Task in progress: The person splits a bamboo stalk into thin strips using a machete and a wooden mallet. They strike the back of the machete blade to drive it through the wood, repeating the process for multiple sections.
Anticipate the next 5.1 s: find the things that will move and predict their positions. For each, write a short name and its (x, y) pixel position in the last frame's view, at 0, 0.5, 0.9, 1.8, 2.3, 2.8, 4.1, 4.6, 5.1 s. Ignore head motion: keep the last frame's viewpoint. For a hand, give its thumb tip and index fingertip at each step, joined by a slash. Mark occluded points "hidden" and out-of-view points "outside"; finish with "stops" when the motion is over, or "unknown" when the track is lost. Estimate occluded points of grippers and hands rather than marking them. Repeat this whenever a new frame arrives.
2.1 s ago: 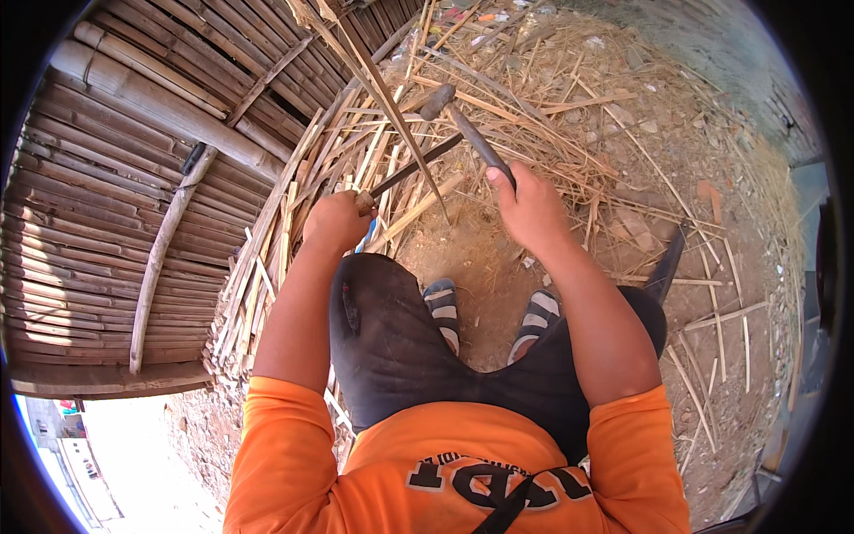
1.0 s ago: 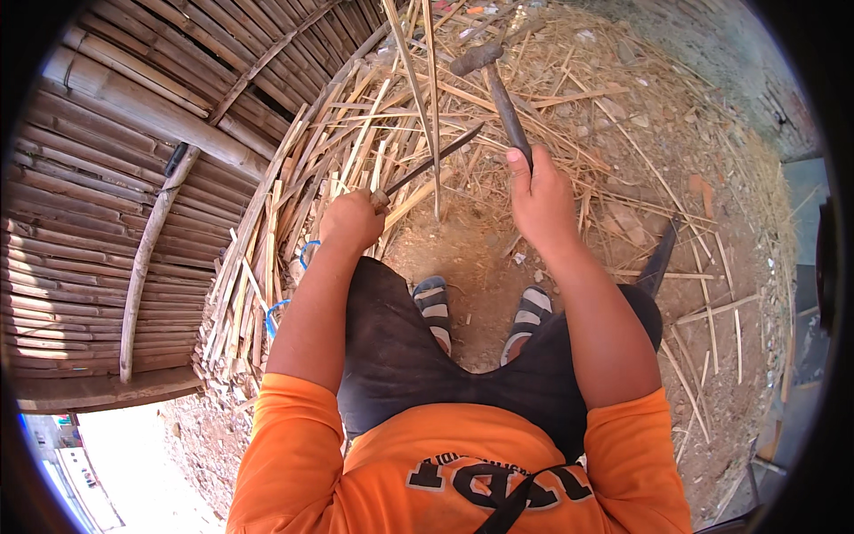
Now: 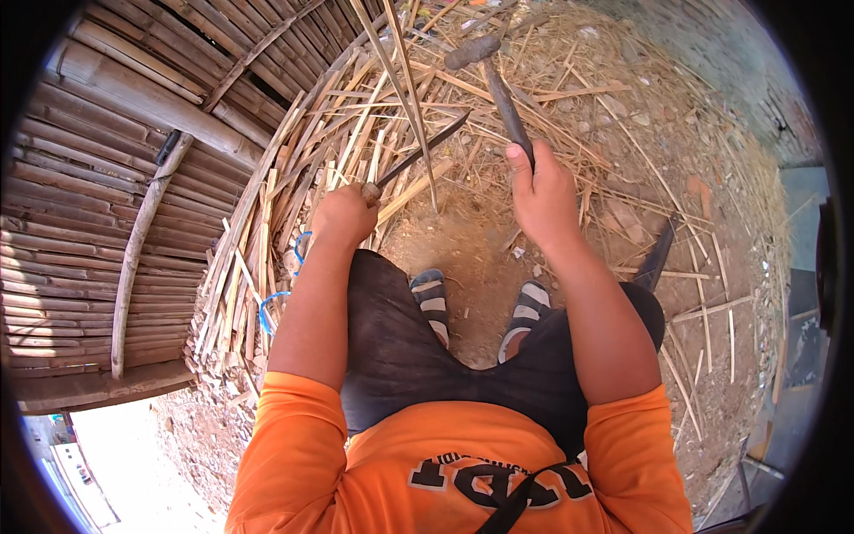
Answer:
machete with wooden handle: (411, 159) (410, 161) (416, 164) (414, 172) (413, 161) (416, 162) (415, 183) (423, 181) (422, 180)
dark-handled mallet: (502, 99) (510, 89) (493, 112) (482, 157) (479, 157) (499, 94) (479, 190) (476, 168) (493, 139)
long flat bamboo strip: (398, 91) (393, 85) (396, 84) (391, 89) (394, 80) (402, 93) (383, 96) (433, 100) (425, 109)
long thin bamboo strip: (411, 88) (406, 81) (415, 81) (409, 84) (411, 73) (415, 87) (399, 84) (454, 98) (441, 105)
left hand: (377, 206)/(359, 199) (376, 206)/(359, 201) (379, 208)/(362, 202) (380, 211)/(366, 203) (379, 200)/(364, 192) (379, 203)/(366, 196) (377, 219)/(368, 210) (388, 211)/(382, 203) (386, 210)/(378, 205)
right hand: (508, 153)/(523, 168) (504, 150)/(518, 160) (499, 153)/(514, 172) (490, 185)/(504, 195) (488, 186)/(502, 197) (498, 148)/(510, 165) (479, 207)/(491, 218) (481, 193)/(491, 206) (487, 181)/(497, 191)

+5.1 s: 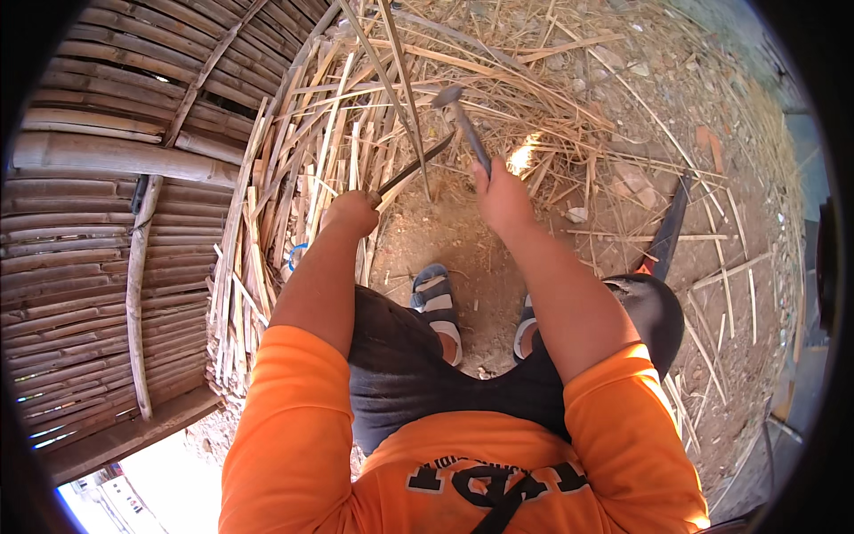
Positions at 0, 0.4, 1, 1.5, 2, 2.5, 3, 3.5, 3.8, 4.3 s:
machete with wooden handle: (406, 172) (402, 178) (405, 182) (406, 190) (404, 194) (405, 220) (406, 184) (395, 127) (410, 117) (469, 112)
dark-handled mallet: (470, 131) (478, 101) (469, 128) (477, 111) (479, 112) (472, 164) (566, 176) (611, 239) stops
long flat bamboo strip: (394, 96) (388, 101) (394, 101) (381, 111) (374, 110) (406, 118) (425, 113) stops
long thin bamboo strip: (408, 91) (400, 96) (410, 95) (395, 106) (389, 102) (433, 139) (470, 160) stops
left hand: (372, 213)/(363, 208) (370, 216)/(361, 212) (374, 220)/(368, 216) (378, 231)/(364, 226) (382, 233)/(366, 225) (378, 246)/(367, 237) (386, 222)/(364, 215) (396, 181)/(373, 194) (420, 153)/(416, 168) (453, 155)/(446, 158)
right hand: (475, 170)/(488, 177) (473, 148)/(485, 157) (472, 172)/(484, 185) (470, 156)/(478, 170) (465, 156)/(473, 173) (472, 190)/(478, 205) (555, 177)/(537, 192) (479, 168)/(480, 182) (406, 173)/(400, 182) (474, 166)/(473, 170)

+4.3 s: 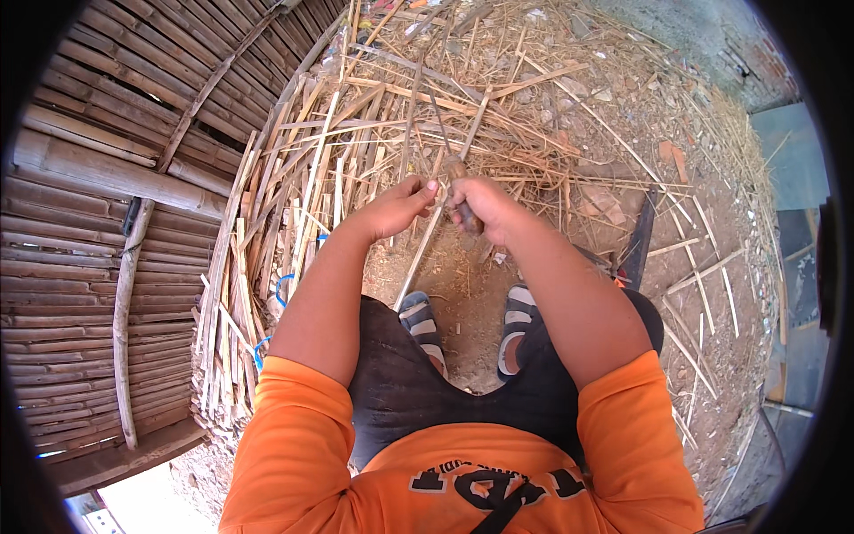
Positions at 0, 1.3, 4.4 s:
machete with wooden handle: (447, 147) (542, 101) (466, 196)
long flat bamboo strip: (406, 144) (332, 146) (288, 247)
left hand: (434, 185)/(426, 190) (265, 227)/(267, 209) (95, 217)/(108, 238)
right hand: (452, 195)/(451, 199) (557, 134)/(561, 159) (473, 219)/(488, 232)

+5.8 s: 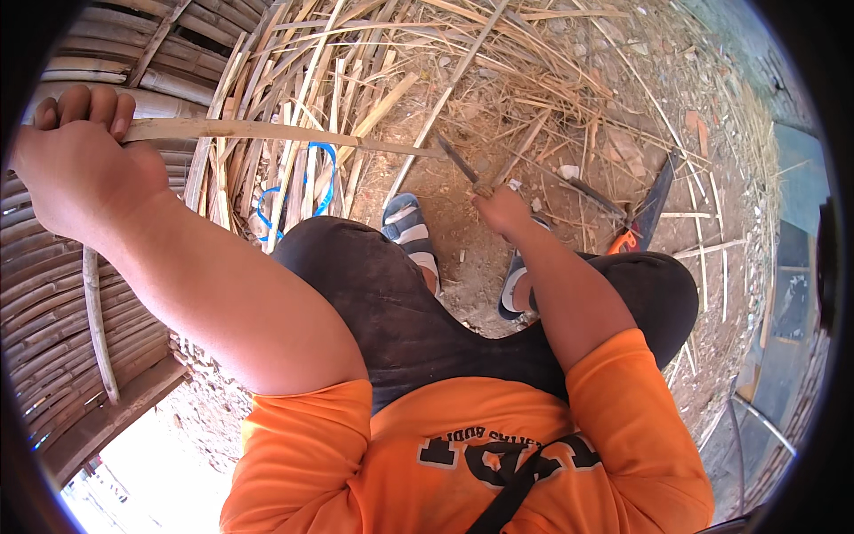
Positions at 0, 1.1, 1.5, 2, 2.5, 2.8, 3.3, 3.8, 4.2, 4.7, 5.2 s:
machete with wooden handle: (464, 168) (465, 144) (455, 190) (454, 191) (446, 145) (458, 184) (458, 193) (456, 193) (456, 159) (461, 190) (461, 201)
long flat bamboo strip: (274, 131) hidden hidden (279, 151) (277, 149) (277, 153) (275, 154) (275, 164) (276, 155) stops
right hand: (471, 200)/(490, 206) (475, 190)/(492, 193) (467, 224)/(486, 225) (464, 226)/(484, 224) (466, 201)/(480, 207) (469, 209)/(484, 218) (475, 243)/(485, 233) (469, 235)/(480, 227) (468, 212)/(475, 199) (477, 236)/(485, 226) (474, 241)/(484, 233)

